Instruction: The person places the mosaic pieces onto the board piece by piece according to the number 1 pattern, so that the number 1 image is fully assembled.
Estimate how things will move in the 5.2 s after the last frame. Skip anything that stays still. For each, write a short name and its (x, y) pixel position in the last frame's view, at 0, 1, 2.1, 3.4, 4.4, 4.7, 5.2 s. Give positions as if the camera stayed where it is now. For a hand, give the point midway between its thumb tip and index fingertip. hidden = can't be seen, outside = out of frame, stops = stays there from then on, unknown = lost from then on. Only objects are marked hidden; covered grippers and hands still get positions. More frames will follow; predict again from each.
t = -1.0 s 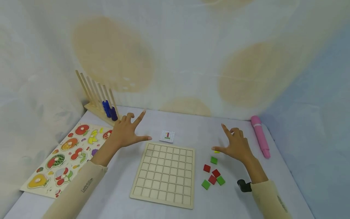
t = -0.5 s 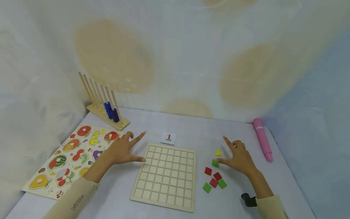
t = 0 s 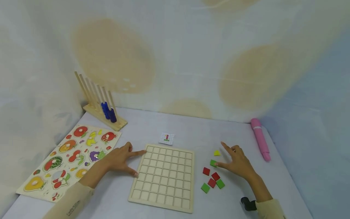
yellow triangular mosaic tile: (217, 153) (215, 154) (173, 154) (162, 157) stops
right hand: (219, 153) (218, 155) (175, 154) (163, 157) (196, 158) (203, 162) (206, 170)

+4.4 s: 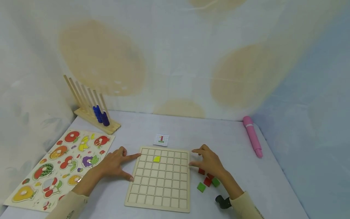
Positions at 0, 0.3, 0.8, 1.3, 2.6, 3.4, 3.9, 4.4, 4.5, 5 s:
red square mosaic tile: (201, 172) (201, 172) (201, 172) (202, 170) (187, 163) (172, 161) (165, 159) stops
right hand: (191, 158) (198, 161) (201, 169) (203, 171) (187, 165) (173, 162) (166, 160) stops

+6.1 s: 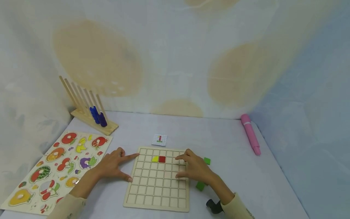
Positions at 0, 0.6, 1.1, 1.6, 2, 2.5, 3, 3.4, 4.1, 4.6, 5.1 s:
red square mosaic tile: (206, 181) (206, 181) (206, 181) (207, 180) (207, 181) (208, 183) (202, 178) (190, 174) (172, 170) (164, 169) (161, 166)
right hand: (176, 168) (192, 169) (203, 176) (205, 182) (207, 183) (209, 184) (202, 180) (190, 176) (173, 172) (165, 170) (162, 167)

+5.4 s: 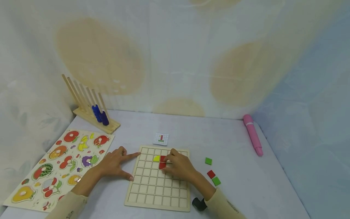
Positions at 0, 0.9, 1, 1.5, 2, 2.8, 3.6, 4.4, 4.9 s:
red square mosaic tile: (211, 174) (211, 174) (211, 174) (211, 174) (212, 174) (207, 173) (189, 173) (170, 173) (164, 172)
right hand: (164, 167) (189, 167) (192, 168) (205, 173) (211, 175) (206, 173) (188, 173) (170, 174) (163, 173)

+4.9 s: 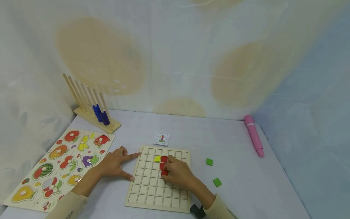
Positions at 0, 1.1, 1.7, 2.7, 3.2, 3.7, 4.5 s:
green square mosaic tile: (209, 162) (209, 162) (209, 162) (210, 163) (197, 166) (178, 176) (154, 181)
right hand: (164, 174) (170, 172) (199, 163) (211, 164) (198, 168) (179, 177) (156, 182)

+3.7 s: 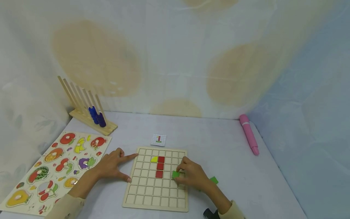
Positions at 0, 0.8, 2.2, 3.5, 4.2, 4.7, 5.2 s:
green square mosaic tile: (176, 175) (151, 181) stops
green square mosaic tile: (214, 180) hidden hidden (214, 180) (208, 177) (187, 177) (169, 181)
right hand: (176, 176) (153, 182) (184, 180) (215, 182) (209, 179) (189, 178) (171, 182)

